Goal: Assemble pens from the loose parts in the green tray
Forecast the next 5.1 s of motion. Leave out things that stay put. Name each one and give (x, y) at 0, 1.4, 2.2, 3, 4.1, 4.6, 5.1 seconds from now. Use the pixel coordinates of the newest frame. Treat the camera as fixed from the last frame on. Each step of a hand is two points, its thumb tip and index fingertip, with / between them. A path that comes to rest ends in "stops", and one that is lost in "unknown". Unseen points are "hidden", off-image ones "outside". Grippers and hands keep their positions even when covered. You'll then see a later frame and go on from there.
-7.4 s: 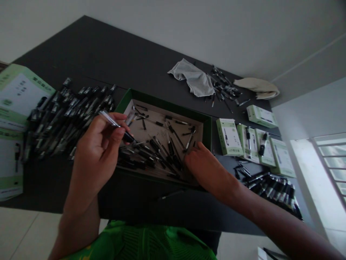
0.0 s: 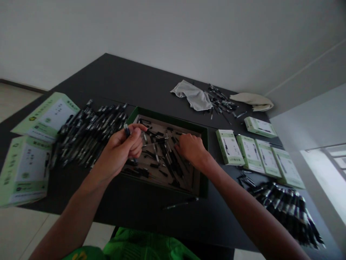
bunch of clear pens with black grips: (130, 137) (119, 132) (113, 137) (109, 135) (121, 136) (115, 136) (118, 137)
left hand: (144, 129)/(148, 132) (133, 123)/(137, 128) (130, 121)/(138, 121) (124, 119)/(125, 118) (138, 126)/(142, 123) (131, 123)/(133, 125) (137, 123)/(135, 125)
right hand: (177, 145)/(180, 146) (159, 129)/(159, 139) (172, 141)/(171, 141) (164, 131)/(162, 133) (179, 133)/(178, 133) (173, 135)/(179, 140) unknown

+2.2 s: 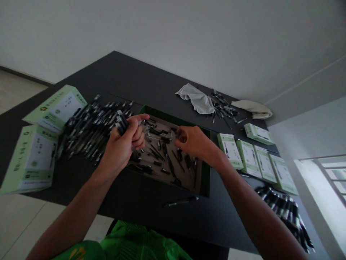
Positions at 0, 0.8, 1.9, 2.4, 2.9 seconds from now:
bunch of clear pens with black grips: (127, 131) (124, 129) (134, 131) (129, 131) (133, 132)
left hand: (144, 117)/(150, 118) (140, 115)/(139, 114) (150, 122)/(154, 121) (145, 120)/(145, 122) (151, 119)/(149, 121)
right hand: (177, 140)/(176, 140) (169, 130)/(167, 132) (184, 133)/(182, 133) (178, 135)/(184, 140) unknown

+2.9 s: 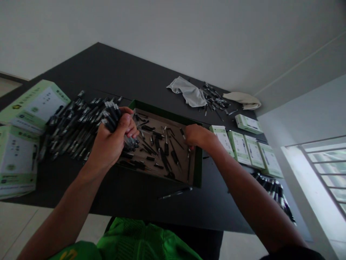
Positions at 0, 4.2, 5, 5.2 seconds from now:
bunch of clear pens with black grips: (117, 126) (217, 176) stops
left hand: (137, 112)/(135, 114) (171, 226)/(199, 236) (193, 214)/(200, 214) (193, 211)/(200, 210)

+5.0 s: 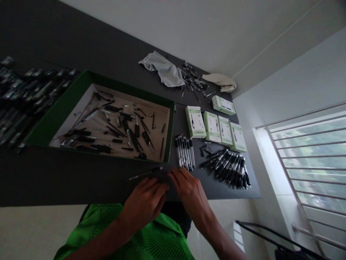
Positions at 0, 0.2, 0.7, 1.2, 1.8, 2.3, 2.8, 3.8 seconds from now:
clear pen cap: hidden hidden hidden hidden hidden (188, 179) (170, 188) hidden
left hand: (160, 190)/(167, 189) (160, 188)/(168, 186) (160, 187)/(168, 185) (159, 187)/(167, 185) (159, 187)/(167, 187) (163, 188)/(166, 185) (165, 194)/(164, 189) (144, 197)/(155, 200)
right hand: (176, 176)/(170, 176) (177, 178)/(171, 174) (178, 177)/(172, 170) (180, 175)/(173, 168) (180, 180)/(170, 171) (197, 174)/(189, 178) (178, 188)/(166, 187) (179, 184)/(169, 178)

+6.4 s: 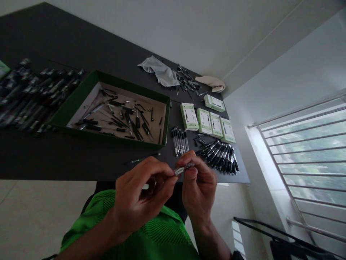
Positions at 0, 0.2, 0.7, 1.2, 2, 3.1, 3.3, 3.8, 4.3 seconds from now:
clear pen cap: (183, 169) (182, 172) (180, 168) (190, 150) hidden hidden hidden hidden hidden
left hand: (173, 176)/(172, 178) (172, 178)/(170, 185) (169, 173)/(170, 178) (157, 168)/(157, 173) (127, 138)/(131, 139) (145, 188)/(152, 193) (142, 190)/(150, 196) (144, 192)/(151, 197) (141, 187)/(150, 187)
right hand: (187, 165)/(174, 165) (187, 167)/(173, 169) (186, 164)/(173, 168) (188, 151)/(184, 148) (190, 93)/(191, 92) (175, 169)/(176, 169) (171, 166)/(176, 168) (183, 165)/(180, 173) (166, 167)/(169, 172)

